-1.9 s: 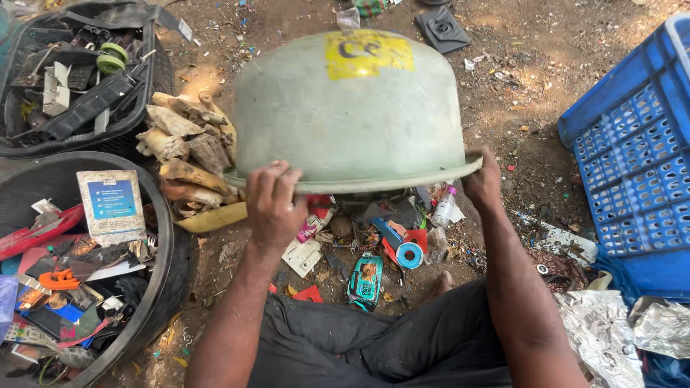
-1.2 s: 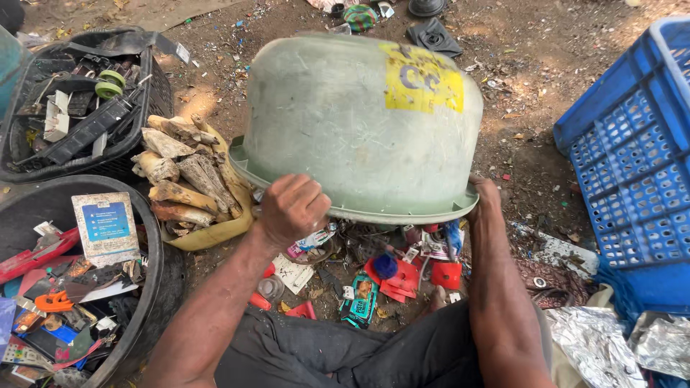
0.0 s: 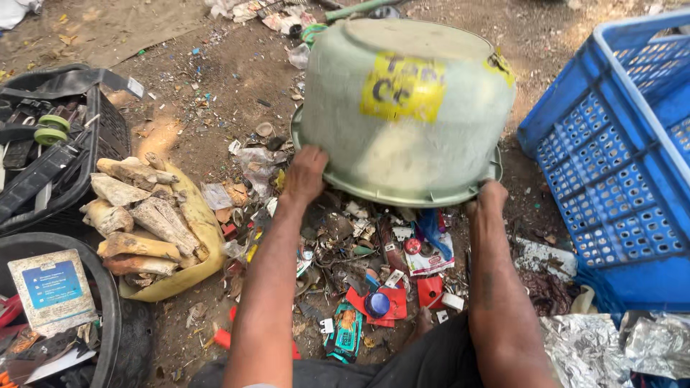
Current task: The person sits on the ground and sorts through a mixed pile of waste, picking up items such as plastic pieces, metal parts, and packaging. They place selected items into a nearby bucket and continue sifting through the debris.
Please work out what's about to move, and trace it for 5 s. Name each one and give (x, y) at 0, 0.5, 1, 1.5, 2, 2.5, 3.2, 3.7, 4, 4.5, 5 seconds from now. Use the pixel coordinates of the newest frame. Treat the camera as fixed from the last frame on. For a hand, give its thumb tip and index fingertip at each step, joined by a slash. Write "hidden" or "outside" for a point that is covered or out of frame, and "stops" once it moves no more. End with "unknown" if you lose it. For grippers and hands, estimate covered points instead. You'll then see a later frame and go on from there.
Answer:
pale green plastic basin: (404, 113) (492, 60) (403, 47) (457, 49) (412, 42) stops
yellow container of bones: (156, 228) (156, 228) (156, 228) (156, 228) (156, 228) (156, 228) (157, 222) (174, 229) (181, 240) (176, 234) (182, 216)
right hand: (480, 175)/(478, 165) (536, 152)/(488, 143) (459, 136)/(453, 137) (466, 75)/(463, 75) (398, 166)/(410, 132) (246, 284)/(246, 251) (214, 274)/(216, 265) (226, 292)/(235, 281) (233, 308)/(235, 300) (220, 307)/(223, 294) (226, 278)/(227, 271)

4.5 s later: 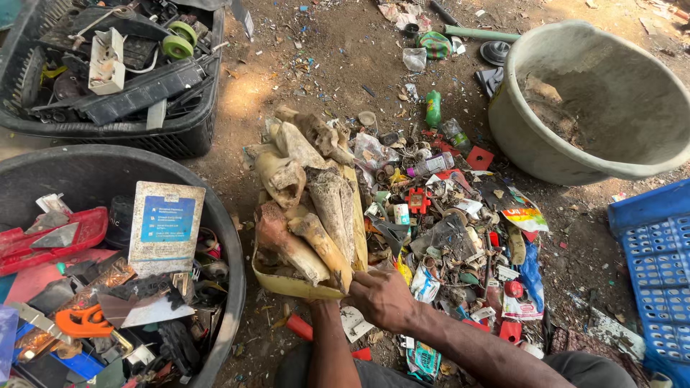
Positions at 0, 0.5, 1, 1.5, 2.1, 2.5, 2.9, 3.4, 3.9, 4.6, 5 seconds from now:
yellow container of bones: (309, 210) (309, 193) (303, 189) (292, 180) (274, 115) (283, 103) (299, 95) stops
bone with a brown knob: (291, 245) (291, 245) (291, 245) (291, 245) (291, 245) (251, 195) (251, 198) (277, 212) (342, 51) hidden hidden
left hand: (277, 250)/(297, 228) (279, 236)/(302, 218) (264, 248)/(284, 224) (268, 234)/(273, 228) (300, 213)/(295, 208) (275, 235)/(293, 232) (279, 228)/(268, 238) (280, 238)/(273, 236) (296, 66)/(292, 72) (337, 290)/(331, 285) (373, 312)/(364, 301)
right hand: (344, 301)/(349, 288) (340, 270)/(342, 263) (330, 264)/(337, 257) (313, 246)/(321, 240) (299, 155)/(306, 159) (305, 103)/(311, 93) (314, 119)/(315, 96) (454, 313)/(447, 297) (472, 284)/(469, 273) (473, 279)/(473, 271) (470, 338)/(471, 320)

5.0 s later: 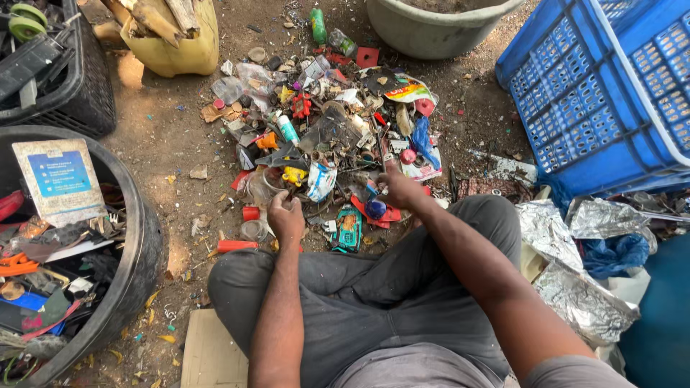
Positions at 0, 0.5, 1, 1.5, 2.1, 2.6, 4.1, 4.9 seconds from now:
blue plastic strip: hidden hidden (365, 173) (346, 212) (358, 183) (374, 193) (338, 192) (338, 206)
small dark blue jar: (375, 208) (342, 214) (308, 219) hidden hidden (341, 211) stops
left hand: (295, 202)/(286, 196) (330, 204)/(331, 201) (306, 200)/(306, 209) (330, 216)/(322, 219) (330, 218)/(322, 220) (357, 216)/(340, 192) (337, 201)/(329, 200) (341, 203)/(343, 198)
right hand: (381, 197)/(381, 184) (360, 194)/(362, 193) (369, 176)/(375, 173) (343, 212)/(358, 202) (358, 189)/(364, 176) (384, 188)/(376, 183) (427, 189)/(426, 186) (347, 202)/(350, 192)

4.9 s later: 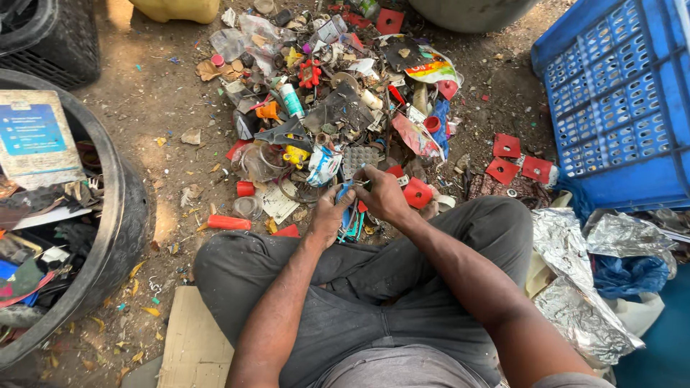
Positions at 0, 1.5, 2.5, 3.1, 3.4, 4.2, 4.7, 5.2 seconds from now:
blue plastic strip: (344, 192) (201, 156) (69, 190) stops
small dark blue jar: (349, 200) (349, 200) (349, 200) (349, 200) (349, 200) (349, 200) (348, 191) (347, 182)
clear plastic cup: (260, 161) (260, 161) (260, 161) (263, 159) (231, 138) (295, 152) (346, 175) (406, 149)
thin metal tool: (361, 183) (397, 217) hidden hidden hidden hidden hidden hidden
left hand: (348, 191)/(351, 185) (199, 189)/(205, 182) outside (255, 165)/(232, 151) (233, 159)/(230, 155) (281, 157)/(274, 155) (334, 176)/(330, 162) (341, 177)/(334, 178)
right hand: (354, 190)/(359, 180) (373, 174)/(368, 173) (318, 215)/(312, 210) (373, 207)/(361, 201) (339, 197)/(334, 184) (359, 164)/(350, 146) (361, 192)/(350, 176) (412, 151)/(422, 120)

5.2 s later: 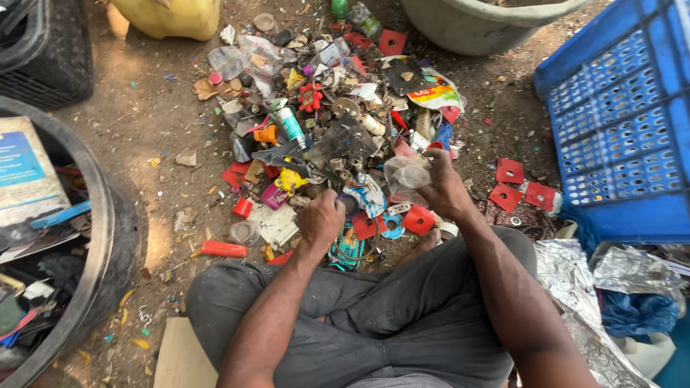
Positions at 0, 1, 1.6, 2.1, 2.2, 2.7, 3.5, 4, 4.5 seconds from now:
white QR code card: (275, 223) (275, 223) (280, 219) (285, 215) (286, 215) (271, 209) (328, 228) (344, 223) (356, 234)
green light bulb: hidden (302, 235) hidden hidden hidden hidden hidden hidden (361, 246)
left hand: (340, 202)/(333, 202) outside (273, 236)/(272, 235) (278, 226)/(277, 214) (278, 225)/(274, 213) (248, 209)/(252, 194) (308, 208)/(323, 206) (319, 205)/(336, 203) (341, 214)/(349, 209)
right hand: (414, 180)/(425, 149) (308, 243)/(298, 232) (337, 242)/(335, 237) (320, 243)/(320, 236) (331, 238)/(320, 227) (319, 229)/(322, 226) (340, 233)/(340, 222) (352, 218)/(354, 195) (350, 212)/(353, 204)

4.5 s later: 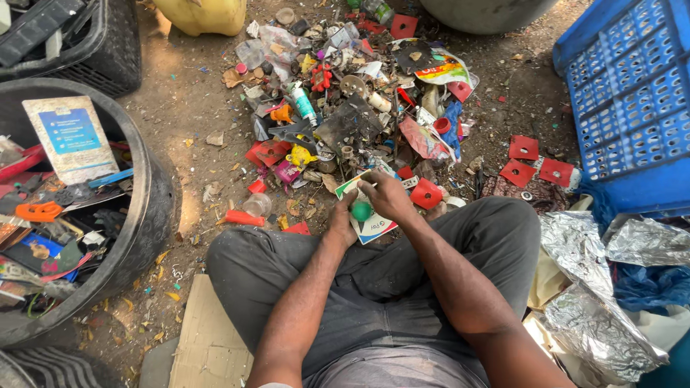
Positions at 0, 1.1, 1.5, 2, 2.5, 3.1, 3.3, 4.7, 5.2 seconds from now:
white QR code card: (367, 210) outside hidden hidden hidden hidden hidden hidden hidden
green light bulb: (361, 210) (54, 293) (54, 293) (54, 293) (54, 293) (54, 293) hidden hidden hidden
orange-red plastic tube: (245, 219) (251, 225) (281, 192) (322, 170) (379, 179) (333, 193) (332, 182) (346, 188) (355, 188)
small clear plastic cup: (258, 205) (255, 210) (259, 166) (215, 135) stops
teal snack wrapper: (328, 223) (328, 223) (328, 223) (328, 223) (328, 223) (328, 223) (328, 223) (357, 187) (366, 216)
beige looped strap: hidden hidden hidden hidden hidden hidden hidden (425, 176) (378, 168)
left hand: (351, 189)/(359, 186) (243, 225)/(241, 216) (278, 202)/(270, 197) (324, 176)/(319, 166) (342, 181)/(338, 173) (342, 181)/(341, 177) (342, 174)/(341, 172) (352, 196)/(350, 193) (363, 195)/(358, 192)
right hand: (358, 185)/(361, 178) (334, 233)/(322, 230) (324, 229)/(316, 224) (355, 172)/(343, 162) (365, 170)/(369, 170) (406, 144)/(405, 138) (413, 167)/(411, 166) (442, 161)/(435, 155) (402, 158)/(393, 153)

